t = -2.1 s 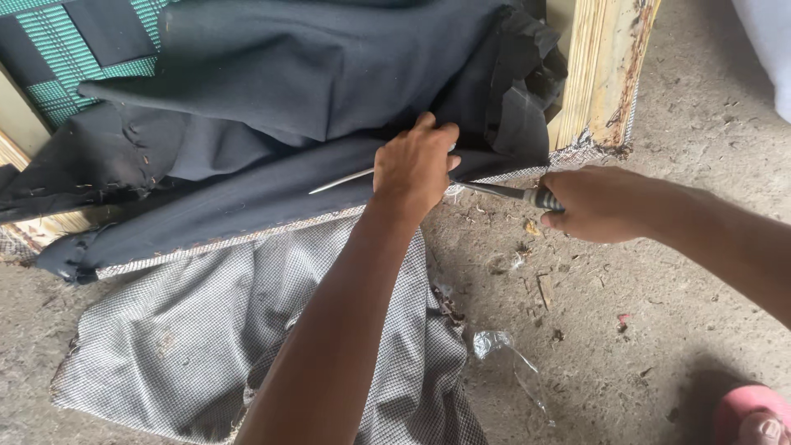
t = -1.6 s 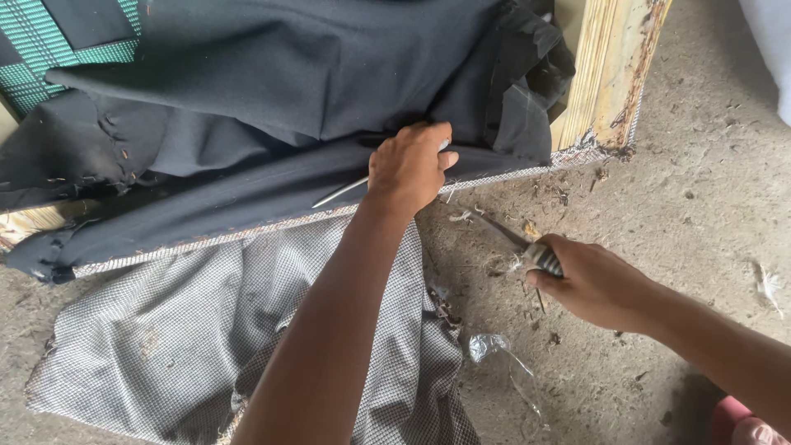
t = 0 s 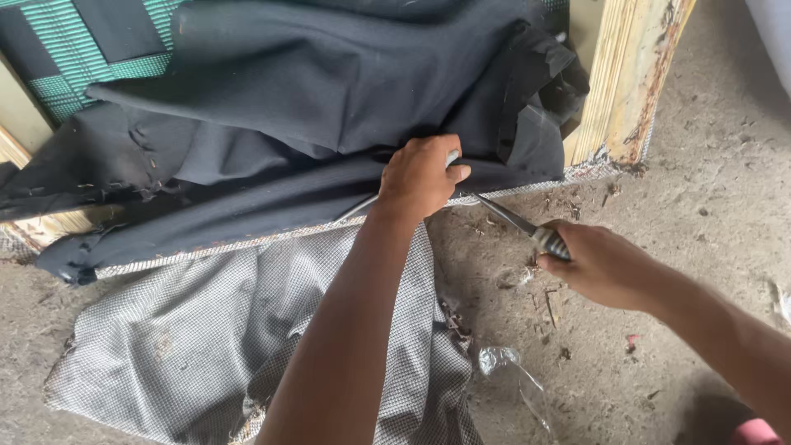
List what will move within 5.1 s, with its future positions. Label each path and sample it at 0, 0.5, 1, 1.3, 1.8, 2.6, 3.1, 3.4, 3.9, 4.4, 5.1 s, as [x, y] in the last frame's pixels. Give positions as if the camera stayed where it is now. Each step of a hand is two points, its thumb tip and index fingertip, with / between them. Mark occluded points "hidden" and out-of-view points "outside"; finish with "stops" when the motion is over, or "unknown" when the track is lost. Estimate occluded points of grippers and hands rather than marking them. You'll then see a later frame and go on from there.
needle-nose pliers with blue and grey handles: [544, 237] [522, 225] [539, 222] [544, 221] [540, 199] [533, 160] [519, 157] [518, 155] [522, 154] [510, 141] [558, 347]
screwdriver with white knob handle: [386, 192] [384, 189] [382, 190] [383, 188] [391, 179] [388, 191] [383, 195] [386, 192] [382, 192] [383, 189] [374, 166]
left hand: [467, 169]/[456, 157] [466, 168]/[454, 153] [464, 168]/[453, 157] [464, 168]/[453, 159] [468, 160]/[458, 141] [465, 167]/[453, 155] [461, 169]/[450, 160] [462, 168]/[452, 158] [462, 166]/[449, 155] [462, 163]/[451, 154] [458, 101]/[435, 102]
right hand: [536, 264]/[549, 267] [511, 250]/[530, 265] [529, 248]/[550, 258] [527, 241]/[548, 262] [452, 383]/[457, 396] [585, 164]/[608, 160] [539, 179]/[570, 143] [553, 139]/[513, 114] [569, 158]/[565, 128] [555, 117]/[526, 100] [572, 385]/[568, 379]

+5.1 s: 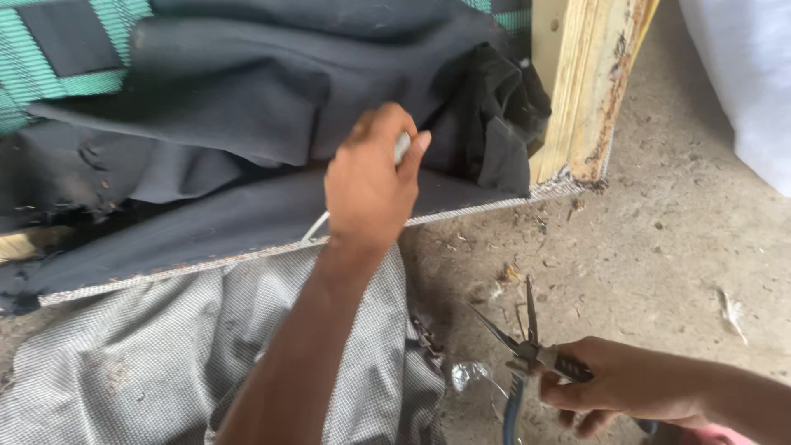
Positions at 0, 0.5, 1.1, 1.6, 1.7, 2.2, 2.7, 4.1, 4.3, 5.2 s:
needle-nose pliers with blue and grey handles: [529, 356] [559, 344] [633, 284] [590, 239] [586, 234] [586, 254] [617, 242] [587, 216] stops
screwdriver with white knob handle: [352, 194] [399, 206] [409, 203] [529, 124] [503, 153] [475, 183] [531, 161] [525, 151] [506, 155] [529, 179]
left hand: [429, 133]/[408, 134] [488, 182]/[472, 173] [503, 199]/[493, 175] [570, 111]/[558, 109] [534, 135]/[533, 140] [505, 178]/[492, 171] [518, 100]/[516, 135] [538, 126]/[520, 114] [516, 136]/[501, 121] [531, 170]/[531, 158]
right hand: [543, 392]/[539, 386] [565, 390]/[529, 346] [651, 317]/[637, 306] [592, 250]/[571, 253] [597, 244]/[568, 244] [597, 280]/[576, 266] [620, 264]/[615, 260] [584, 235]/[584, 236] stops

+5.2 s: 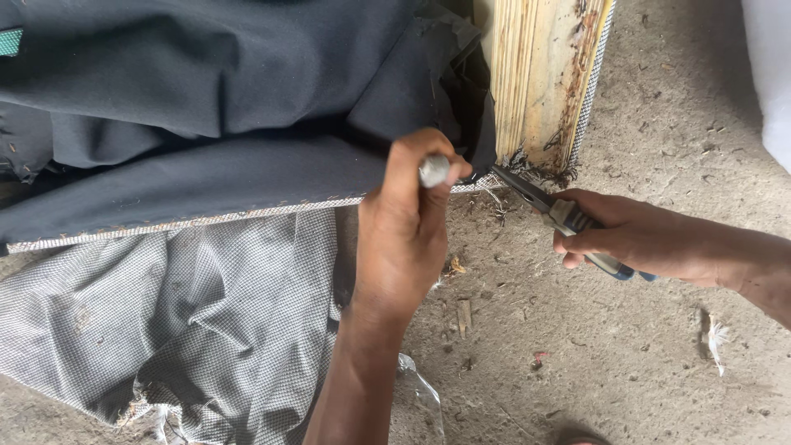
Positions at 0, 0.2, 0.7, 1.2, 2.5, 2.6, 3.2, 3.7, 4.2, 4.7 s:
needle-nose pliers with blue and grey handles: [565, 216] [563, 225] [564, 213] [491, 200] [552, 101] [557, 97] [495, 126] [510, 150] [509, 157] [510, 148]
screwdriver with white knob handle: [442, 173] [461, 215] [436, 196] hidden [446, 117] [447, 123] [463, 150] [461, 165] [466, 168] [469, 159]
left hand: [447, 162]/[446, 148] [462, 206]/[467, 188] [448, 194]/[445, 172] [459, 207]/[476, 187] [461, 107]/[452, 86] [465, 119]/[456, 94] [482, 153]/[491, 97] [477, 163]/[474, 104] [474, 159]/[477, 119] [485, 159]/[492, 110]
right hand: [559, 239]/[560, 236] [556, 253]/[548, 230] [606, 275]/[574, 167] [545, 243]/[466, 220] [585, 148]/[559, 70] [583, 146]/[558, 66] [543, 179]/[479, 92] [561, 199]/[485, 99] [566, 205]/[511, 129] [565, 199]/[501, 127]

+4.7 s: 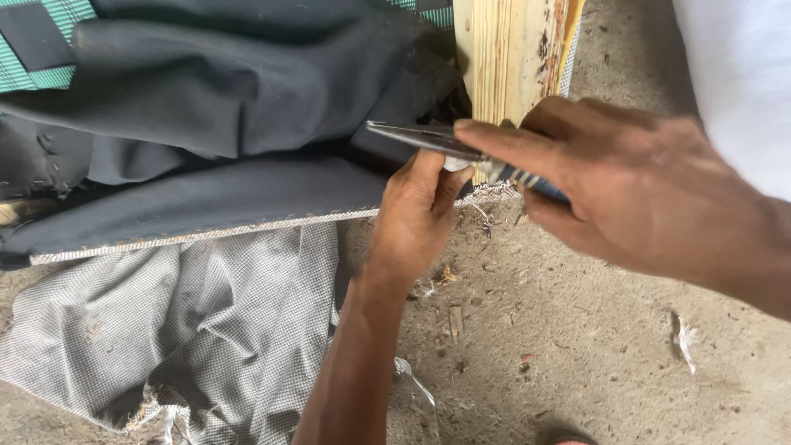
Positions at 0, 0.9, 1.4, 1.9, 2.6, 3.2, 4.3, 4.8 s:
needle-nose pliers with blue and grey handles: [489, 158] [487, 94] [480, 67] [503, 81] [576, 149] [563, 158] [476, 136] [491, 48]
screwdriver with white knob handle: [456, 168] [462, 132] [459, 122] [433, 140] [438, 143] [439, 154] [448, 163] [446, 151]
left hand: [470, 168]/[474, 128] [475, 136]/[475, 109] [476, 123]/[475, 94] [443, 124]/[440, 118] [452, 143]/[451, 134] [456, 160]/[448, 151] [461, 165]/[456, 151] [458, 159]/[449, 143]
right hand: [538, 201]/[481, 140] [520, 129]/[459, 63] [538, 88]/[487, 22] [529, 117]/[506, 51] [590, 189]/[586, 141] [573, 198]/[561, 144] [511, 178]/[454, 101] [520, 121]/[461, 32]

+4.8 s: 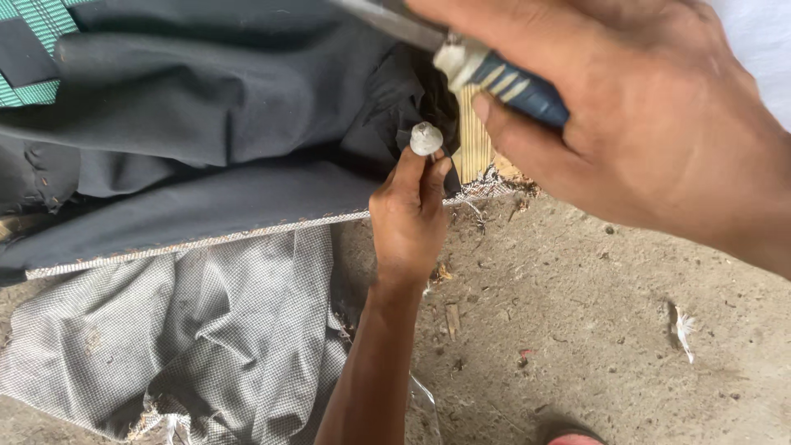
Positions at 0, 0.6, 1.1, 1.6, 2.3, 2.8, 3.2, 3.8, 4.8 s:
needle-nose pliers with blue and grey handles: [460, 57] [429, 33] [433, 71] [475, 104] [454, 80] [439, 54] [399, 26] [521, 152] [565, 253]
screwdriver with white knob handle: [431, 156] [432, 146] [428, 133] [421, 142] [434, 144] [429, 136] [426, 144] [410, 136] [452, 198]
left hand: [443, 162]/[434, 148] [447, 154]/[438, 146] [434, 140]/[435, 139] [434, 147]/[434, 147] [449, 152]/[438, 152] [443, 152]/[439, 153] [438, 145]/[436, 147] [416, 132]/[421, 144] [463, 210]/[433, 198]
right hand: [494, 127]/[429, 42] [456, 97]/[382, 22] [504, 115]/[435, 45] [499, 145]/[475, 75] [493, 96]/[459, 62] [487, 64]/[501, 50] [466, 75]/[420, 19] [520, 180]/[510, 170] [573, 283]/[569, 280]

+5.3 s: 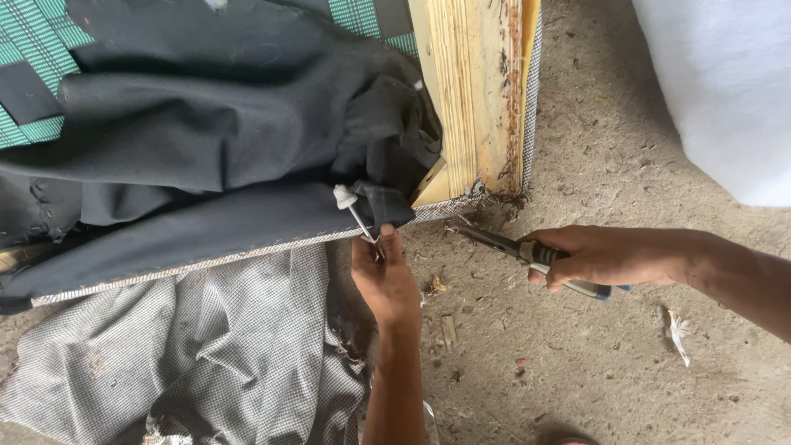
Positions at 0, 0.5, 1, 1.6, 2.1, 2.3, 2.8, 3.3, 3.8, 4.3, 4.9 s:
needle-nose pliers with blue and grey handles: [536, 256] [532, 265] [523, 230] [538, 233] [486, 219] [471, 206] [443, 185] [485, 176] [580, 215] [564, 183] [559, 250]
screwdriver with white knob handle: [362, 225] [406, 243] [416, 217] [444, 203] [413, 243] [409, 282] [404, 229] [391, 216] [378, 243] [378, 240] [373, 236]
left hand: [390, 223]/[394, 234] [426, 252]/[430, 265] [424, 235]/[425, 237] [439, 216]/[427, 213] [430, 262]/[430, 273] [442, 295]/[435, 296] [438, 231]/[426, 239] [438, 214]/[417, 224] [429, 235]/[408, 254] [431, 240]/[409, 256] [418, 245]/[406, 263]
right hand: [542, 285]/[524, 259] [545, 297]/[528, 282] [524, 256]/[530, 252] [536, 260]/[537, 251] [475, 244]/[481, 220] [460, 230]/[468, 196] [454, 211]/[452, 173] [485, 211]/[491, 197] [585, 247]/[590, 235] [567, 196]/[582, 180] [571, 268]/[561, 263]

